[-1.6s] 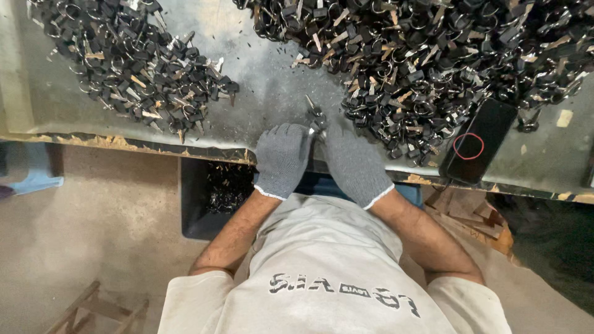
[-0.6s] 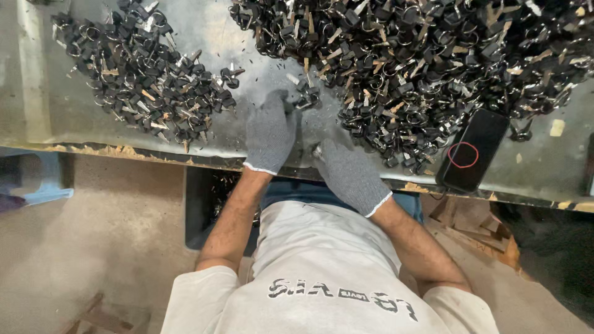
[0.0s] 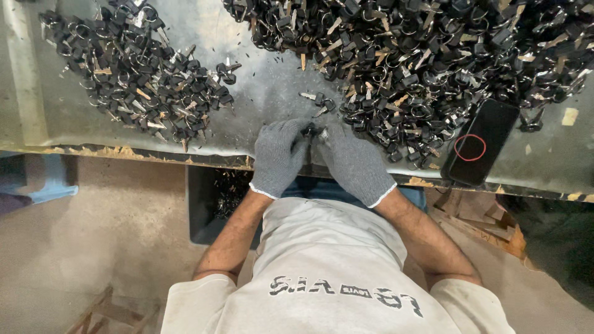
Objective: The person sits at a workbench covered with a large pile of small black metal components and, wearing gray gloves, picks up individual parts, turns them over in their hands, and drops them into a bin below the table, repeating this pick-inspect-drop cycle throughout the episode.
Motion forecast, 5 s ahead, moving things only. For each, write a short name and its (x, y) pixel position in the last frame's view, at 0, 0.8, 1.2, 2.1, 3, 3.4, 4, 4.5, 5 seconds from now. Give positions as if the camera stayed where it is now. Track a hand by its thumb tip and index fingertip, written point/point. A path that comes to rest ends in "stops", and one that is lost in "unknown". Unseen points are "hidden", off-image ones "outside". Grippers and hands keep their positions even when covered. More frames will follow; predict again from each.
black-headed keys on a ring: (309, 132) (312, 131) (310, 125) (312, 123) (317, 118) (321, 114) (317, 126) (319, 131) (225, 97)
left hand: (303, 142)/(304, 121) (305, 143)/(308, 133) (302, 135)/(299, 105) (303, 138)/(304, 126) (303, 137)/(307, 121) (301, 137)/(309, 116) (306, 143)/(307, 125) (308, 144)/(312, 133) (313, 111)/(312, 90)
right hand: (320, 149)/(331, 123) (327, 140)/(336, 121) (324, 152)/(333, 126) (327, 136)/(329, 133) (327, 144)/(329, 131) (314, 147)/(322, 133) (329, 156)/(331, 143) (330, 143)/(338, 136) (319, 154)/(328, 136)

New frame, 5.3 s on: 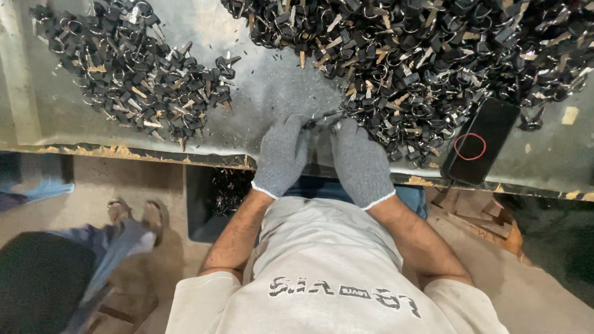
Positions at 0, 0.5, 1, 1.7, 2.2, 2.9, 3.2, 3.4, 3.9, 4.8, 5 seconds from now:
black-headed keys on a ring: (316, 121) (318, 116) (318, 120) (313, 114) (313, 125) (328, 127) (320, 120) (319, 119) (315, 120) (322, 130) (248, 94)
left hand: (307, 136)/(308, 118) (303, 137)/(304, 127) (305, 140)/(308, 128) (303, 141)/(310, 121) (307, 143)/(303, 139) (322, 125)/(320, 115) (308, 133)/(305, 126) (307, 133)/(308, 126) (306, 136)/(306, 116) (312, 143)/(308, 142) (289, 113)/(283, 106)
right hand: (332, 139)/(347, 133) (321, 136)/(335, 126) (327, 137)/(334, 128) (316, 145)/(320, 132) (322, 149)/(335, 143) (329, 150)/(340, 141) (322, 144)/(332, 121) (327, 133)/(329, 122) (324, 142)/(330, 116) (325, 147)/(334, 139) (322, 148)/(328, 122)

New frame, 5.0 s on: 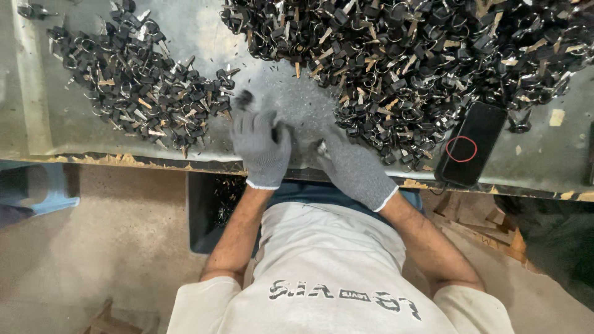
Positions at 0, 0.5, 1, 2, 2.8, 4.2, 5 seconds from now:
left hand: (287, 121)/(281, 114) (324, 101)/(308, 83) (311, 139)/(296, 116) (307, 140)/(309, 129) (307, 142)/(304, 138) (311, 144)/(299, 111) (307, 146)/(309, 138)
right hand: (320, 154)/(324, 129) (324, 159)/(335, 134) (322, 158)/(334, 139) (321, 143)/(330, 131) (325, 154)/(333, 134) (334, 155)/(347, 149) (331, 143)/(338, 138)

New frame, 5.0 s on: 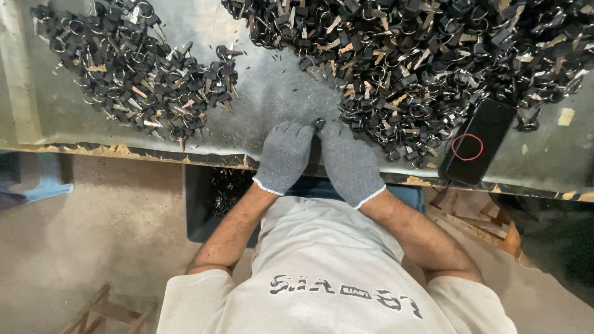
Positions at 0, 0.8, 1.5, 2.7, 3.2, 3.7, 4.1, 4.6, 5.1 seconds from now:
black-headed keys on a ring: (307, 66) (307, 66) (307, 66) (320, 113) (320, 111) (325, 112) (324, 118) (315, 116) (320, 118)
left hand: (308, 139)/(311, 130) (306, 140)/(314, 123) (309, 145)/(304, 142) (308, 131)/(309, 122) (308, 128)/(310, 121) (311, 133)/(314, 123) (310, 133)/(314, 113) (308, 137)/(317, 123) (311, 137)/(311, 128)
right hand: (333, 137)/(340, 131) (327, 143)/(330, 132) (323, 151)/(331, 146) (321, 139)/(333, 113) (334, 132)/(336, 116) (331, 132)/(343, 114) (323, 137)/(333, 123) (329, 142)/(332, 136) (328, 142)/(340, 120)

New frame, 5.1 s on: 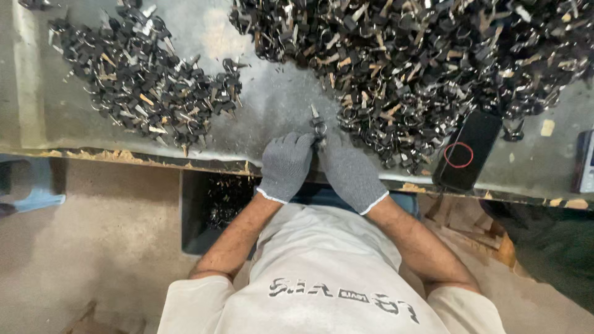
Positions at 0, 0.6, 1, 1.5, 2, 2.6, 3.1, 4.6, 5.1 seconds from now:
black-headed keys on a ring: (318, 128) (319, 136) (316, 135) (323, 133) (331, 131) (321, 127) (324, 125) (318, 134) (322, 136)
left hand: (309, 146)/(309, 137) (310, 153)/(305, 151) (309, 151)/(298, 154) (303, 133)/(306, 120) (322, 137)/(322, 123) (308, 144)/(311, 132) (311, 140)/(314, 129) (311, 147)/(309, 144) (313, 149)/(308, 149)
right hand: (326, 151)/(338, 130) (314, 159)/(323, 148) (325, 157)/(335, 133) (333, 158)/(343, 138) (332, 152)/(345, 146) (321, 153)/(328, 131) (326, 143)/(334, 133) (331, 157)/(336, 132) (332, 148)/(342, 140)

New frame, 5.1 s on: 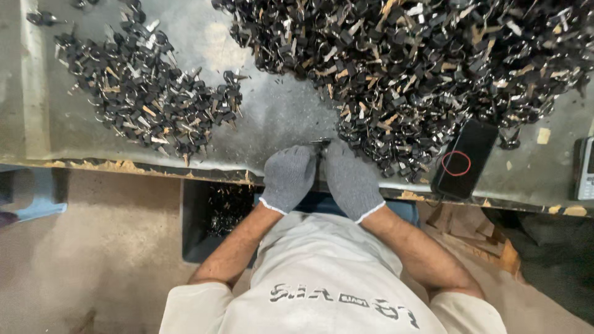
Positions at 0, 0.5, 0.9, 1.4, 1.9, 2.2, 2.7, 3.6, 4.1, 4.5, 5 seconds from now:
black-headed keys on a ring: (321, 145) (279, 127) (233, 108) stops
black-headed keys on a ring: hidden hidden (310, 87) (315, 140) (317, 139) (317, 138) (319, 139) (320, 143) (321, 148) stops
left hand: (312, 157)/(307, 158) (283, 138)/(278, 139) (316, 107)/(313, 101) (311, 157)/(309, 136) (305, 158)/(306, 145) (307, 158)/(312, 146) (306, 157)/(309, 143) (311, 164)/(305, 164) (311, 158)/(320, 135) (315, 159)/(305, 130) (306, 161)/(304, 157)
right hand: (331, 157)/(340, 149) (321, 159)/(330, 147) (322, 165)/(333, 152) (324, 171)/(337, 155) (324, 167)/(332, 137) (326, 160)/(330, 145) (319, 160)/(321, 145) (326, 170)/(336, 166) (315, 183)/(323, 160) (329, 171)/(343, 150) (328, 166)/(332, 162)

